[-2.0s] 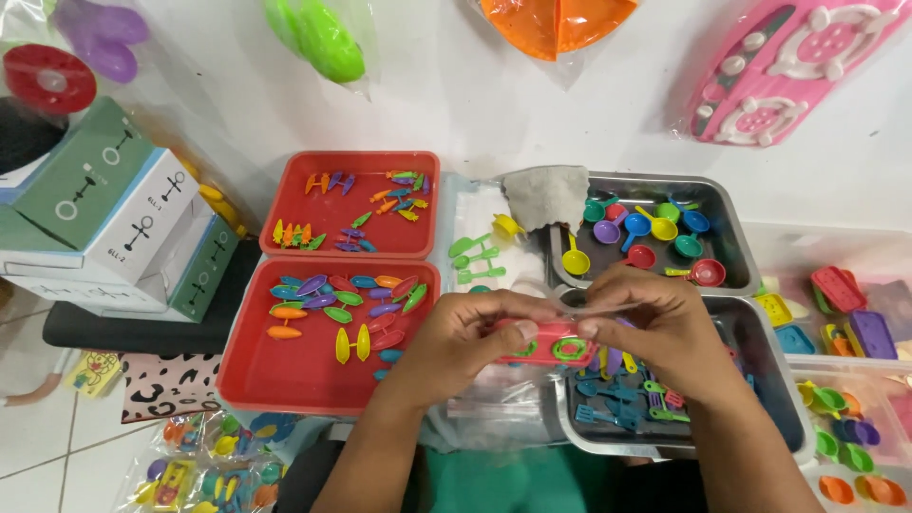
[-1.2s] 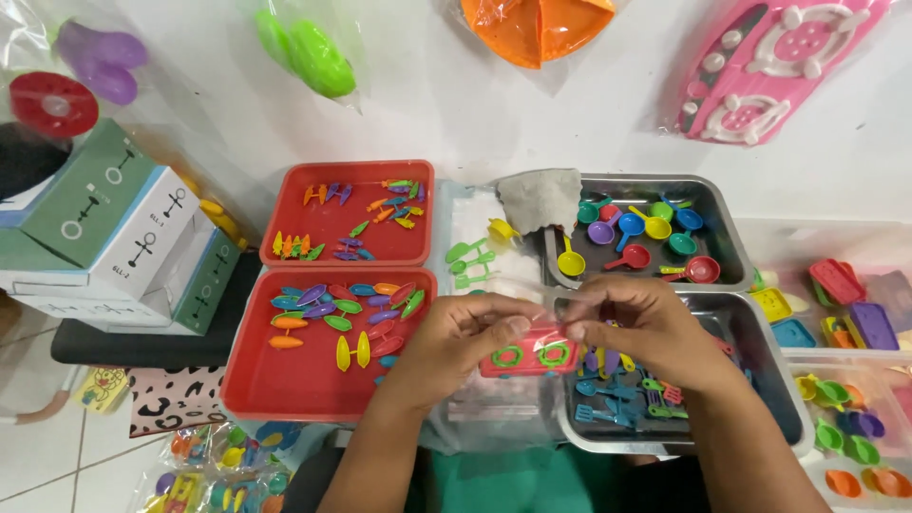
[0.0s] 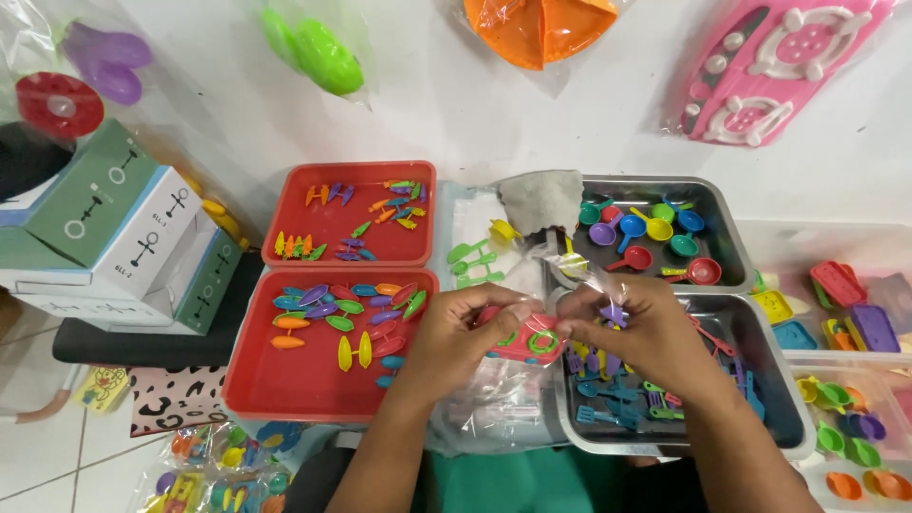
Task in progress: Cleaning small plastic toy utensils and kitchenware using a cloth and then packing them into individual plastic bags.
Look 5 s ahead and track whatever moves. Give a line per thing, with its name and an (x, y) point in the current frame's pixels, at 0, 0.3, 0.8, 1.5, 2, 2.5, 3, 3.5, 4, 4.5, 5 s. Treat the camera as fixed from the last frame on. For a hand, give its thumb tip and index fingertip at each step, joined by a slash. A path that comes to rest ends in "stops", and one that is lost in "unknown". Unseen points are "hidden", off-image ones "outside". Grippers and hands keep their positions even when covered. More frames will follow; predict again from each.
red toy stove with green burners: (522, 336) (522, 343) (523, 335) (517, 347) (520, 336) (537, 329) (525, 330) (523, 330) (512, 328) (520, 345) (484, 412)
clear plastic zip bag: (549, 292) (547, 291) (544, 281) (542, 282) (534, 244) (572, 241) (557, 234) (544, 230) (540, 221) (498, 239) (487, 328)
left hand: (536, 311)/(543, 298) (525, 305)/(543, 302) (520, 309)/(528, 273) (519, 314)/(538, 298) (519, 325)/(521, 265) (533, 324)/(547, 303) (521, 307)/(533, 294) (522, 308)/(529, 289) (515, 298)/(528, 288) (496, 284)/(512, 263) (495, 293)/(513, 282)
right hand: (561, 333)/(553, 315) (578, 309)/(574, 292) (555, 321)/(548, 311) (554, 327)/(553, 312) (555, 320)/(545, 308) (575, 310)/(571, 298) (566, 315)/(557, 306) (563, 311)/(555, 292) (551, 321)/(544, 307) (540, 330)/(536, 322) (515, 405)/(515, 387)

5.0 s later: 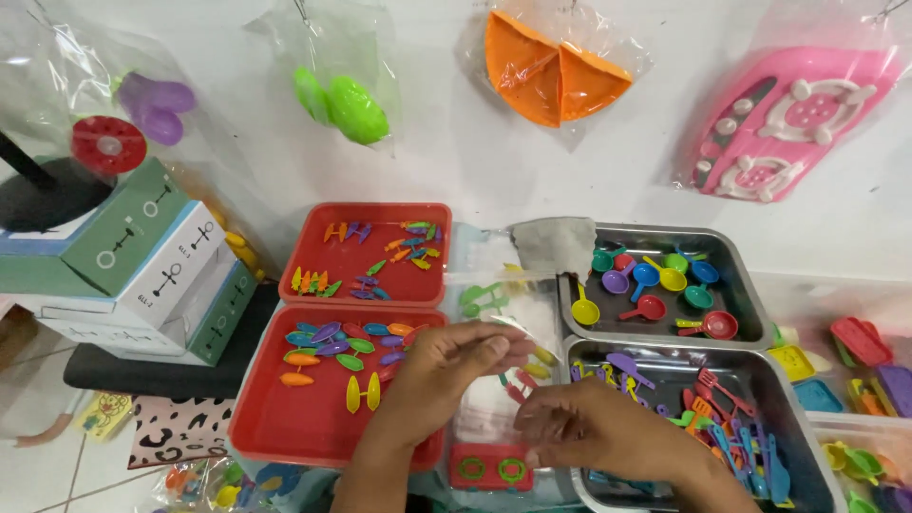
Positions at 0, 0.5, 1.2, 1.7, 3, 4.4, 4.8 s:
red toy stove with green burners: (492, 467) (497, 473) (512, 484) (502, 483) (490, 490) (510, 499) (512, 498)
clear plastic zip bag: (497, 378) (510, 378) (513, 389) (505, 388) (497, 396) (534, 415) (537, 416)
green joined toy utensil set: (484, 301) (484, 301) (484, 301) (484, 301) (592, 261) (604, 328) (597, 332)
left hand: (507, 343)/(525, 332) (519, 345)/(529, 333) (526, 348)/(532, 335) (502, 341)/(506, 331) (493, 330)/(510, 326) (556, 391)/(562, 366) (560, 393)/(567, 365)
right hand: (523, 461)/(523, 441) (557, 363)/(563, 370) (563, 352)/(557, 342) (589, 326)/(580, 303) (644, 290)/(641, 270) (624, 334)/(625, 316) (610, 336)/(618, 307)

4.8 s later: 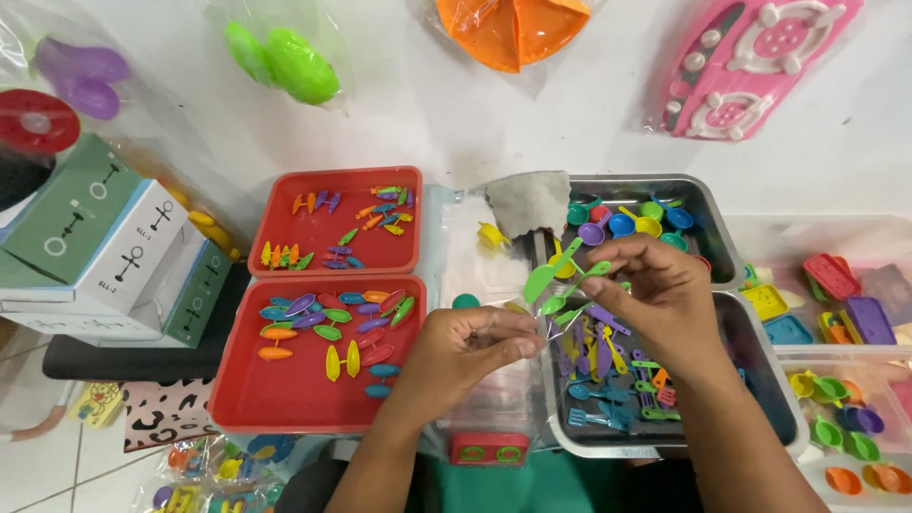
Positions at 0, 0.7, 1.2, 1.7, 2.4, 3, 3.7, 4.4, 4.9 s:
red toy stove with green burners: (489, 449) (488, 450) (489, 450) (489, 433) (523, 376) (504, 386) (488, 372) (489, 366) (490, 351)
clear plastic zip bag: (510, 370) (503, 368) (500, 364) (515, 341) (554, 273) (527, 269) (531, 273) (540, 276) (555, 268)
green joined toy utensil set: (564, 284) (529, 310) (503, 335) (521, 330) (541, 301) (513, 305) (513, 305) (520, 309) (522, 313)
left hand: (532, 346)/(539, 318) (534, 343)/(534, 331) (530, 336)/(527, 317) (520, 380)/(528, 337) (536, 383)/(548, 354) (517, 363)/(528, 346) (509, 340)/(507, 315) (512, 346)/(504, 314) (500, 332)/(491, 296)
right hand: (580, 287)/(587, 257) (547, 310)/(548, 280) (524, 318)/(543, 239) (539, 314)/(546, 305) (555, 305)/(557, 283) (566, 279)/(560, 245) (567, 276)/(566, 266) (563, 285)/(561, 269) (566, 291)/(569, 280)

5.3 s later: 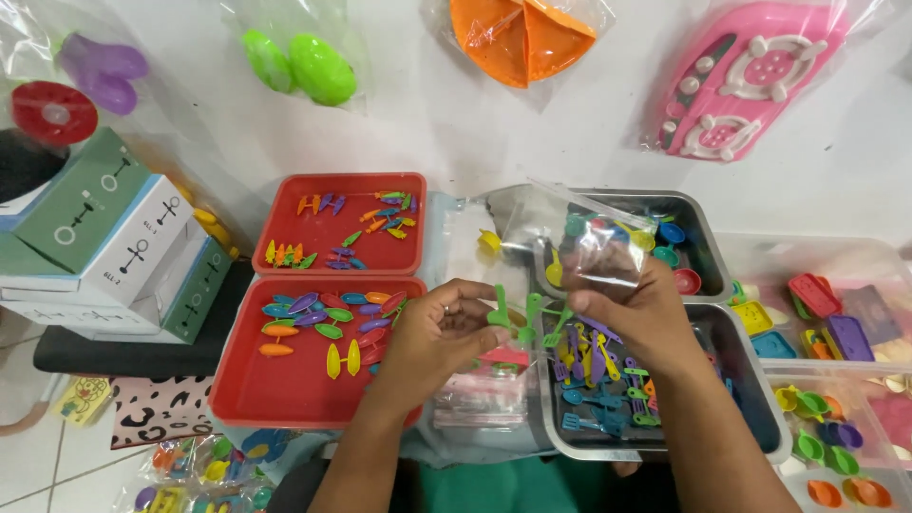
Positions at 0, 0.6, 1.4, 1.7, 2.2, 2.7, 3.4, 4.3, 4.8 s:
red toy stove with green burners: (494, 358) (534, 404) (535, 376) (526, 375) (528, 374) (526, 365) (527, 340) (514, 347) (518, 343)
clear plastic zip bag: (556, 278) (567, 300) (567, 306) (558, 303) (560, 305) (561, 305) (567, 286) (540, 292) (550, 291)
green joined toy utensil set: (530, 318) (565, 303) (550, 298) (548, 300) (550, 315) (545, 310) (550, 300) (541, 284) (554, 288)
left hand: (506, 342)/(496, 297) (536, 426)/(572, 372) (540, 396)/(544, 361) (530, 389)/(527, 362) (543, 391)/(542, 362) (536, 395)/(536, 363) (514, 312)/(515, 300) (511, 317)/(502, 302) (528, 338)/(519, 300)
right hand: (569, 299)/(569, 272) (578, 281)/(579, 306) (553, 309)/(554, 290) (579, 280)/(574, 274) (581, 304)/(573, 278) (541, 345)/(537, 312) (546, 331)/(539, 307) (548, 325)/(539, 304) (539, 321)/(532, 291)

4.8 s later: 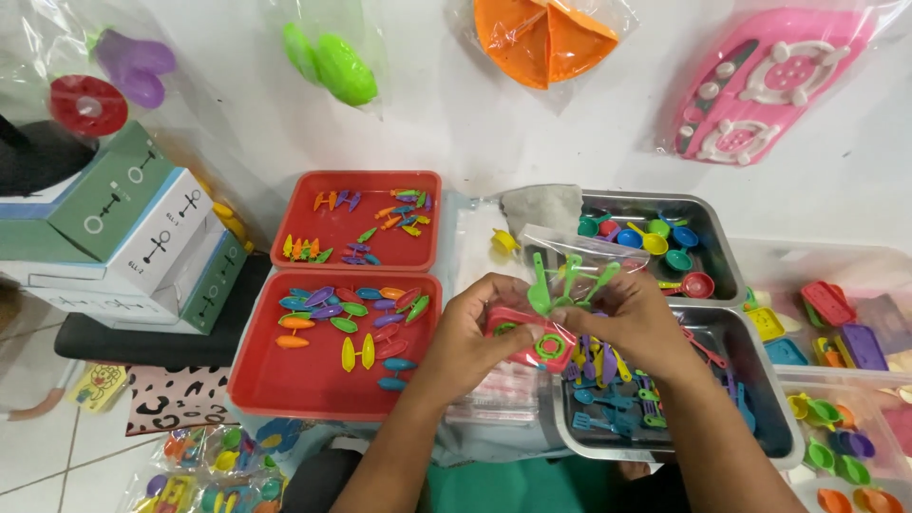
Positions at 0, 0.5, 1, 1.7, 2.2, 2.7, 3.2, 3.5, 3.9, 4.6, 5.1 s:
red toy stove with green burners: (530, 339) (519, 341) (553, 359) (548, 354) (541, 351) (536, 347) (536, 344) (530, 340) (534, 348) stops
clear plastic zip bag: (563, 289) (553, 290) (587, 303) (573, 300) (577, 305) (569, 298) (565, 297) (562, 290) (570, 299) stops
green joined toy utensil set: (567, 286) (554, 290) (592, 291) (577, 289) (560, 299) (563, 295) (547, 286) (558, 289) (551, 296) stops
left hand: (541, 334)/(532, 297) (535, 320)/(528, 299) (563, 376)/(563, 338) (556, 367)/(553, 335) (556, 361)/(542, 335) (550, 364)/(543, 327) (552, 359)/(543, 326) (542, 350)/(541, 319) (545, 360)/(547, 322) (539, 358)/(547, 326) (546, 365)/(553, 328)
right hand: (551, 319)/(545, 289) (563, 321)/(555, 293) (575, 280)/(578, 264) (605, 286)/(605, 255) (590, 313)/(590, 289) (590, 321)/(590, 306) (558, 321)/(567, 304) (586, 297)/(592, 292) (580, 297)/(584, 285) (615, 293)/(606, 274) (585, 313)/(592, 306)

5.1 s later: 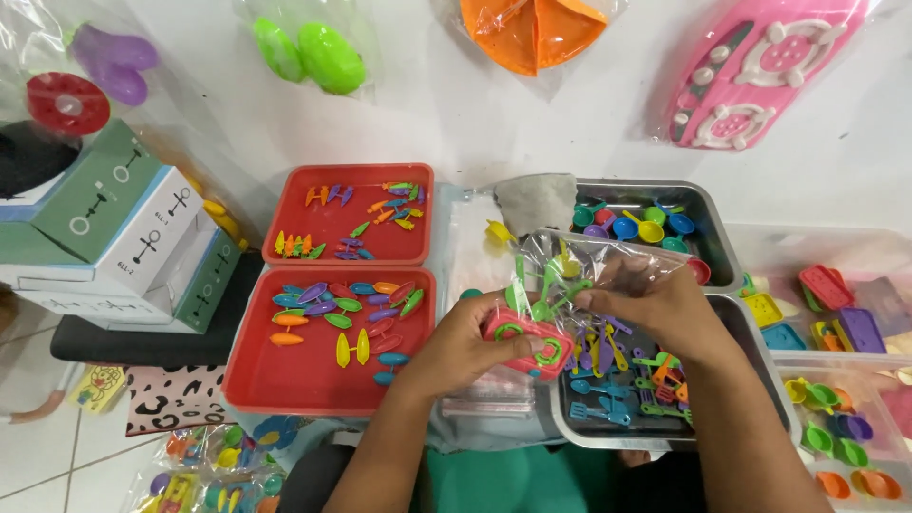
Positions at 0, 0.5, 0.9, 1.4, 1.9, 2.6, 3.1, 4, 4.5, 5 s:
red toy stove with green burners: (527, 342) (539, 353) (534, 347) (533, 339) (539, 346) (544, 337) (545, 343) (540, 325) stops
clear plastic zip bag: (570, 289) (579, 300) (581, 297) (575, 289) (576, 295) (586, 283) (590, 272) (585, 278) (567, 279) (567, 268)
left hand: (540, 355)/(547, 318) (540, 368)/(545, 336) (549, 360)/(550, 326) (540, 358)/(546, 317) (546, 359)/(552, 324) (545, 372)/(553, 329) (543, 376)/(552, 327) (550, 347)/(554, 297) (543, 336)/(543, 280) (539, 331)/(540, 277)
right hand: (579, 302)/(586, 295) (569, 302)/(573, 286) (546, 308)/(548, 289) (580, 291)/(578, 275) (573, 298)/(573, 279) (608, 271)/(601, 256) (598, 277)/(601, 260) (599, 280)/(596, 258) (572, 305)/(570, 287) (572, 303)/(573, 286)

